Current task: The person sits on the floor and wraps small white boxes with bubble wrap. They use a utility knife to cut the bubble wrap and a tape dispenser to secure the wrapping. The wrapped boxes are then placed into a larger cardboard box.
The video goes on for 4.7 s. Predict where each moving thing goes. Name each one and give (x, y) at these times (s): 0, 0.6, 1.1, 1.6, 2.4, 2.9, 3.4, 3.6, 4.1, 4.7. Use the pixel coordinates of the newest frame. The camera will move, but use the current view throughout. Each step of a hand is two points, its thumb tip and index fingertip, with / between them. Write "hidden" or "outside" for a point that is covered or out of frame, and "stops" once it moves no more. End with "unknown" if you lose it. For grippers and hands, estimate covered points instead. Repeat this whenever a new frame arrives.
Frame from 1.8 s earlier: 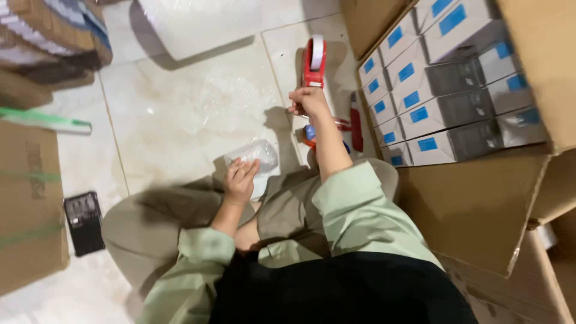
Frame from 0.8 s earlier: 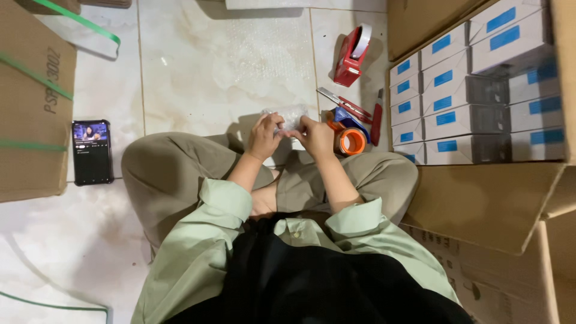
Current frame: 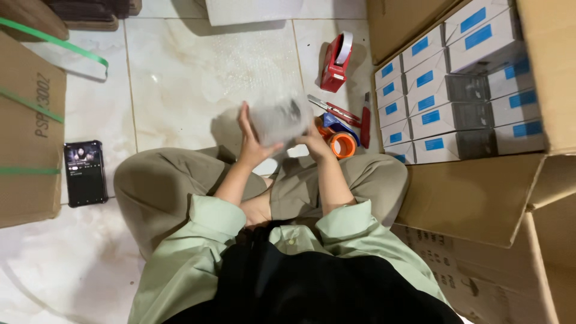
small bubble-wrapped box: (280, 121) (293, 144) (294, 141) (278, 119) (268, 126) (270, 129) (275, 128) (281, 130) (282, 124) (278, 129)
left hand: (285, 144)/(245, 104) (280, 160)/(280, 116) (279, 158)/(275, 116) (275, 141)/(250, 118) (270, 124)/(261, 124) (272, 128)/(269, 119) (271, 138)/(274, 114) (276, 138)/(279, 132) (275, 131)/(286, 130) (272, 134)/(283, 133)
right hand: (292, 142)/(298, 111) (307, 113)/(300, 116) (297, 157)/(290, 148) (321, 123)/(328, 94) (276, 121)/(276, 118) (273, 125)/(274, 111) (276, 127)/(276, 127) (279, 124)/(292, 124) (343, 71)/(344, 72) (317, 88)/(318, 89)

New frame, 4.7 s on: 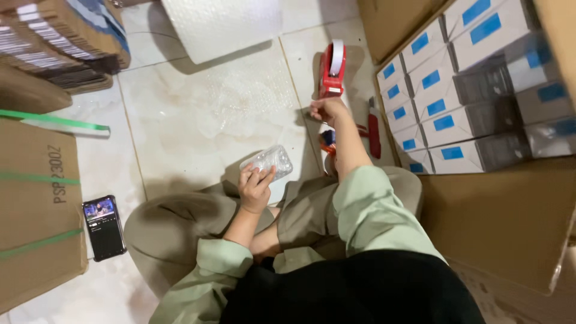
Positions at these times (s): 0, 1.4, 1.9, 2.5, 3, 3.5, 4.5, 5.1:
small bubble-wrapped box: (269, 165) (260, 163) (267, 167) (235, 155) (223, 148) (226, 149) (248, 153) (238, 152)
blue and orange tape gun: (328, 146) (340, 153) (299, 174) (280, 170) (271, 167) (268, 165) (269, 167) (271, 161)
left hand: (263, 171)/(275, 168) (257, 162)/(243, 143) (267, 162)/(267, 147) (241, 173)/(237, 137) (252, 175)/(261, 148) (218, 160)/(224, 127) (250, 172)/(258, 142) (229, 160)/(252, 137)
right hand: (311, 104)/(312, 104) (347, 147)/(348, 139) (303, 187)/(284, 161) (292, 192)/(275, 164) (283, 186)/(266, 160) (279, 185)/(261, 157) (278, 186)/(263, 152) (280, 178)/(267, 155)

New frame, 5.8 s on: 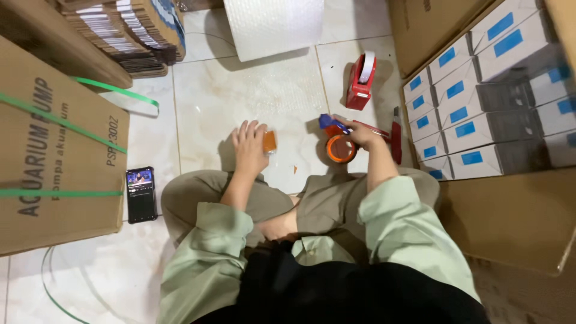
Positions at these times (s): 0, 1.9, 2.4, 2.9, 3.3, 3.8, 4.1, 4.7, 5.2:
small bubble-wrapped box: (264, 142) outside outside outside stops
blue and orange tape gun: (337, 140) (340, 146) (340, 146) (340, 146) (340, 146) (340, 146) (350, 147) (366, 152) (366, 152)
roll of bubble wrap: (275, 25) (275, 25) (275, 25) (275, 25) (275, 25) (275, 25) (275, 25) (279, 41) (296, 66)
right hand: (336, 135)/(328, 114) outside (552, 258)/(540, 251) outside (531, 322)/(510, 298) (346, 139)/(351, 117) (358, 141)/(361, 137) (395, 100)/(409, 89) (492, 63)/(537, 63)

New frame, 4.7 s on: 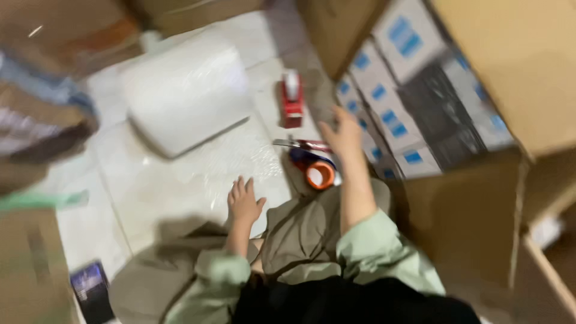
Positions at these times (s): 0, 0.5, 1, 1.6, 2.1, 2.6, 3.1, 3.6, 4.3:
small white box with blue label: (416, 47) (418, 53) (406, 53) (341, 107) (235, 189) (225, 171) (222, 165) (223, 166) (240, 196)
roll of bubble wrap: (186, 93) (210, 119) (210, 119) (210, 119) (204, 127) (149, 113) stops
left hand: (265, 199)/(250, 180) (269, 220)/(258, 200) (273, 205)/(261, 194) (269, 212)/(259, 196) (263, 226)/(257, 211) (261, 231)/(258, 209) (256, 225)/(257, 212) (252, 216)/(250, 208) (252, 228)/(252, 228)
right hand: (322, 123)/(332, 108) (397, 68)/(437, 58) (398, 60)/(438, 66) (335, 137)/(359, 92) (240, 205)/(219, 184) (236, 184)/(212, 168) (234, 180)/(211, 162) (238, 189)/(209, 167) (267, 227)/(261, 218)

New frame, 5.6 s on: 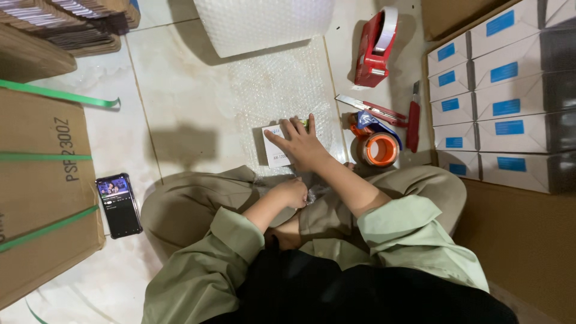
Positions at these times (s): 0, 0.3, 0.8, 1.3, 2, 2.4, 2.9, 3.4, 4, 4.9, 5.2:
left hand: (304, 203)/(303, 202) (304, 203)/(304, 200) (286, 137)/(287, 137) (303, 207)/(303, 205) (304, 212)/(302, 209) (302, 185)/(301, 185) (278, 108)/(276, 108) (277, 105)/(276, 108) (274, 108)/(274, 110) stops
right hand: (295, 162)/(267, 133) (300, 167)/(270, 132) (312, 136)/(309, 132) (292, 168)/(271, 131) (298, 159)/(270, 122) (318, 179)/(287, 139) (301, 107)/(301, 104) (300, 106)/(301, 102) (385, 69)/(385, 67) (322, 71)/(325, 72) (279, 100)/(257, 70)

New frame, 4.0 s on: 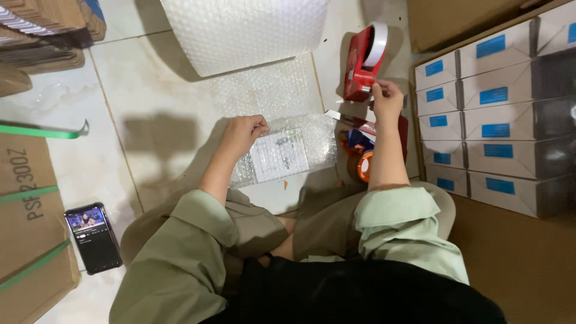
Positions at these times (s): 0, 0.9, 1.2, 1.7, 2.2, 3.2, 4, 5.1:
small white box with blue label: (279, 154) (279, 154) (279, 154) (279, 154) (279, 154) (280, 158) (282, 175) (278, 160)
roll of bubble wrap: (246, 31) (246, 31) (246, 31) (246, 31) (246, 31) (246, 31) (256, 61) (253, 53)
left hand: (265, 129)/(265, 131) (267, 132)/(267, 131) (265, 132)/(265, 128) (265, 128)/(269, 131) (268, 130)/(261, 120) (269, 128)/(264, 139) (259, 155)/(260, 151) (268, 141)/(268, 142)
right hand: (376, 84)/(376, 81) (314, 92)/(318, 93) (270, 125)/(246, 95) (270, 128)/(240, 101) (270, 140)/(263, 115) (269, 166)/(271, 143) (290, 194)/(266, 158) (267, 190)/(269, 162)

